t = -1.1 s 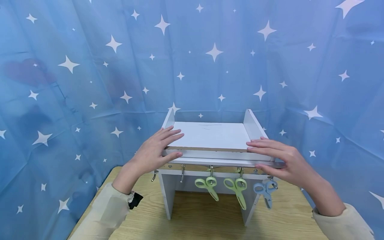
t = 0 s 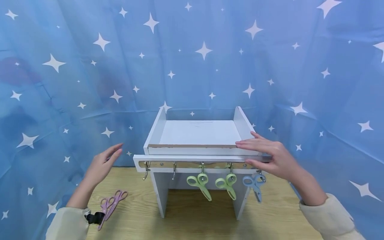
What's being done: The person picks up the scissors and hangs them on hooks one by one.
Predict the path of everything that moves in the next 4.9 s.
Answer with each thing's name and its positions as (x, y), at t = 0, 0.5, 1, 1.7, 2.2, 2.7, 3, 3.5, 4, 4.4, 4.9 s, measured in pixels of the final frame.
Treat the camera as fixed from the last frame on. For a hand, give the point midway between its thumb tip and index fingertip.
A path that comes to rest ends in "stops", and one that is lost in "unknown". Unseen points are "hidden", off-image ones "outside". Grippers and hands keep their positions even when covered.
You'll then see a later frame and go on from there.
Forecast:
pink scissors: (104, 211) (104, 211) (104, 211) (105, 209) (106, 210) (105, 191) (104, 177) (121, 168) (142, 179) (158, 186) (163, 187)
left hand: (126, 147) (109, 181) unknown

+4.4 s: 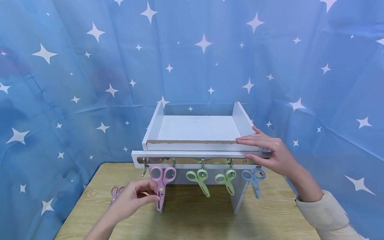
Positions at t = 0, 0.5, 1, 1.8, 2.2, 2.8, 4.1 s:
pink scissors: (161, 185) (166, 186) (174, 182) stops
pink scissors: (115, 197) (115, 197) (115, 197) (115, 197) (115, 197) (115, 199) (110, 162)
left hand: (164, 197) (167, 199) (165, 198) (129, 190) (118, 201) (117, 209) (118, 172)

